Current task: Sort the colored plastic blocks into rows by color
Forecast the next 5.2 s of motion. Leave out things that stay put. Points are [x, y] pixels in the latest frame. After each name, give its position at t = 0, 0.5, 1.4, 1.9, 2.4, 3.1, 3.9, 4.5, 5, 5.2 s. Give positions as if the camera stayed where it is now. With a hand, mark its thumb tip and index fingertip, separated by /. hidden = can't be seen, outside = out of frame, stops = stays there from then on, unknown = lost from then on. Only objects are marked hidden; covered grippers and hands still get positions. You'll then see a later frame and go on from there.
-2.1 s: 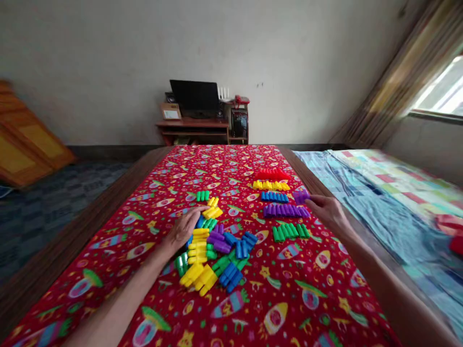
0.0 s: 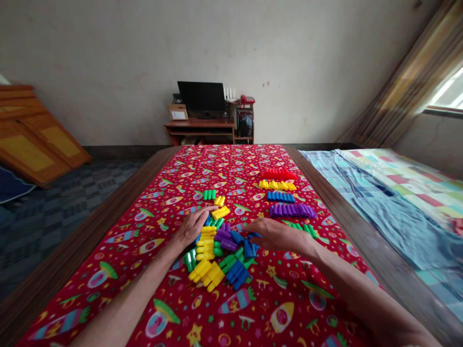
blue plastic block: [257, 233] [258, 229] [261, 196] stops
yellow plastic block: [220, 213] [220, 213] [220, 213] [220, 213] [221, 210] [252, 214] [269, 179] [267, 180] stops
yellow plastic block: hidden hidden hidden hidden hidden [224, 212] [224, 212] [224, 212] [225, 213] [247, 188]

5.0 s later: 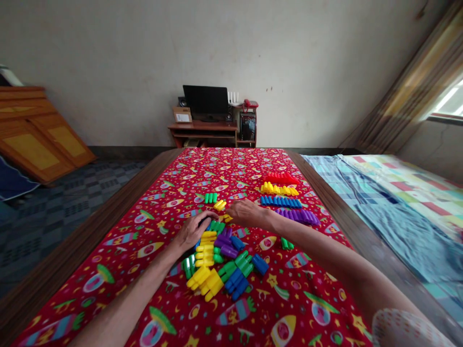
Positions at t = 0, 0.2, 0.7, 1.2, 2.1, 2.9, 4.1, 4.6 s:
yellow plastic block: [226, 218] [249, 193] [284, 186] [282, 187] stops
yellow plastic block: [220, 205] [220, 205] [220, 205] [220, 205] [220, 205] [220, 205] [266, 189] hidden
left hand: [214, 219]/[219, 220] [213, 219]/[219, 220] [213, 219]/[218, 220] [213, 219]/[218, 220] [212, 219]/[218, 220] [210, 215]/[217, 214] [209, 213]/[216, 212] [204, 211]/[212, 207]
right hand: [231, 219]/[231, 216] [248, 197]/[251, 194] [279, 184]/[285, 184] [283, 180]/[283, 182] [283, 189]/[277, 186] [216, 211]/[218, 207] [266, 193]/[262, 194] [206, 240]/[204, 238]

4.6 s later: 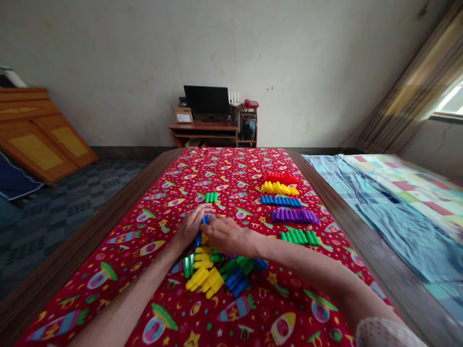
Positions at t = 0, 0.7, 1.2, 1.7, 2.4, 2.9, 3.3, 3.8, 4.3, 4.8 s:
yellow plastic block: [205, 237] [218, 216] [269, 182] [286, 187] hidden hidden hidden hidden hidden hidden
yellow plastic block: [203, 257] [203, 257] [203, 257] [203, 257] [203, 257] [196, 259] [222, 231] [285, 178] [289, 183] [288, 185]
left hand: [205, 210]/[213, 206] [223, 217]/[221, 203] [210, 208]/[211, 200] [202, 211]/[206, 208] stops
right hand: [207, 239]/[204, 236] [219, 225]/[217, 213] [270, 188]/[263, 179] [293, 191]/[286, 183] [232, 223]/[233, 223] [197, 272]/[194, 259] [216, 239]/[217, 234] [284, 173]/[288, 185] [291, 180]/[292, 186] [294, 176]/[292, 184]

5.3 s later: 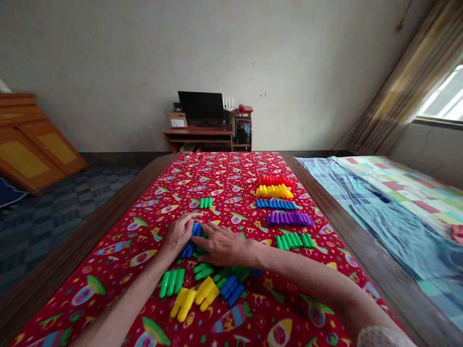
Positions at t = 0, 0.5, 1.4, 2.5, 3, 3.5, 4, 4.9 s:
green plastic block: [219, 227] [225, 221] [251, 215] hidden [314, 243] stops
green plastic block: [204, 247] [204, 247] [204, 247] [204, 247] [204, 247] [196, 232] hidden hidden
left hand: [196, 219]/[203, 217] [196, 218]/[203, 217] [196, 219]/[204, 218] [196, 219]/[204, 217] [207, 228]/[213, 222] [208, 235]/[212, 221] [226, 274]/[227, 217] [212, 221]/[217, 214]
right hand: [199, 259]/[196, 240] [229, 224]/[220, 215] [256, 225]/[244, 213] [299, 249]/[285, 245] [231, 255]/[228, 256] [220, 245]/[213, 242] [217, 271]/[211, 269] [282, 252]/[277, 237]

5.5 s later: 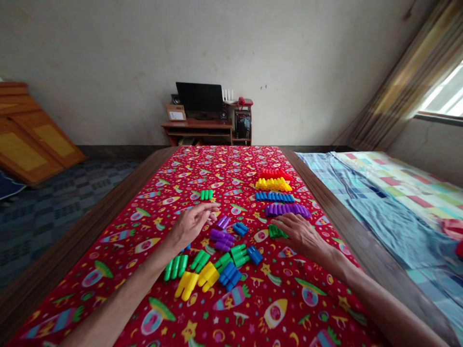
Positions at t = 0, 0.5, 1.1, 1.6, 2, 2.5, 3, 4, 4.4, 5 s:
green plastic block: [239, 255] [238, 254] [235, 253] [297, 226] [294, 230] stops
yellow plastic block: [208, 277] [208, 277] [208, 277] [208, 277] [208, 277] [208, 277] [207, 262] [284, 175] [277, 172] [268, 177]
left hand: [213, 211]/[219, 208] [196, 211]/[202, 207] [196, 212]/[203, 208] stops
right hand: [275, 239]/[270, 224] [231, 278]/[226, 262] [240, 265]/[232, 264] [295, 231]/[286, 210] [297, 235]/[285, 218] [234, 262]/[225, 256] [204, 269]/[209, 262] [277, 178]/[279, 171] [274, 173]/[273, 168] [270, 176]/[267, 177]

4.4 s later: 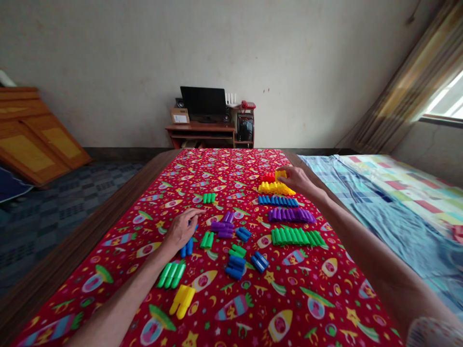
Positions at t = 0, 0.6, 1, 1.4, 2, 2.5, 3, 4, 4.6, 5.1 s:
yellow plastic block: [281, 175] [272, 181] stops
purple plastic block: [226, 233] [226, 233] [226, 233] [226, 233] [220, 233] [235, 223] [231, 221] [296, 211] [297, 212] [299, 213]
purple plastic block: [220, 227] [220, 227] [220, 227] [220, 227] [215, 224] [230, 213] [219, 226] [217, 227] [223, 231] [235, 249]
left hand: [198, 216]/[205, 214] [198, 216]/[205, 214] [198, 216]/[204, 214] [197, 215]/[205, 215] [195, 215]/[205, 213] [198, 213]/[205, 212] [231, 228]/[233, 222] [225, 227]/[230, 221] [227, 234]/[230, 206] [239, 259]/[239, 221]
right hand: [278, 177]/[276, 171] [274, 179]/[270, 180] [275, 178]/[271, 179] [280, 176]/[277, 180] [221, 237]/[210, 233] [231, 214]/[224, 204] [233, 224]/[234, 221] [300, 213]/[293, 211] [284, 221]/[277, 219] [248, 262]/[234, 248]

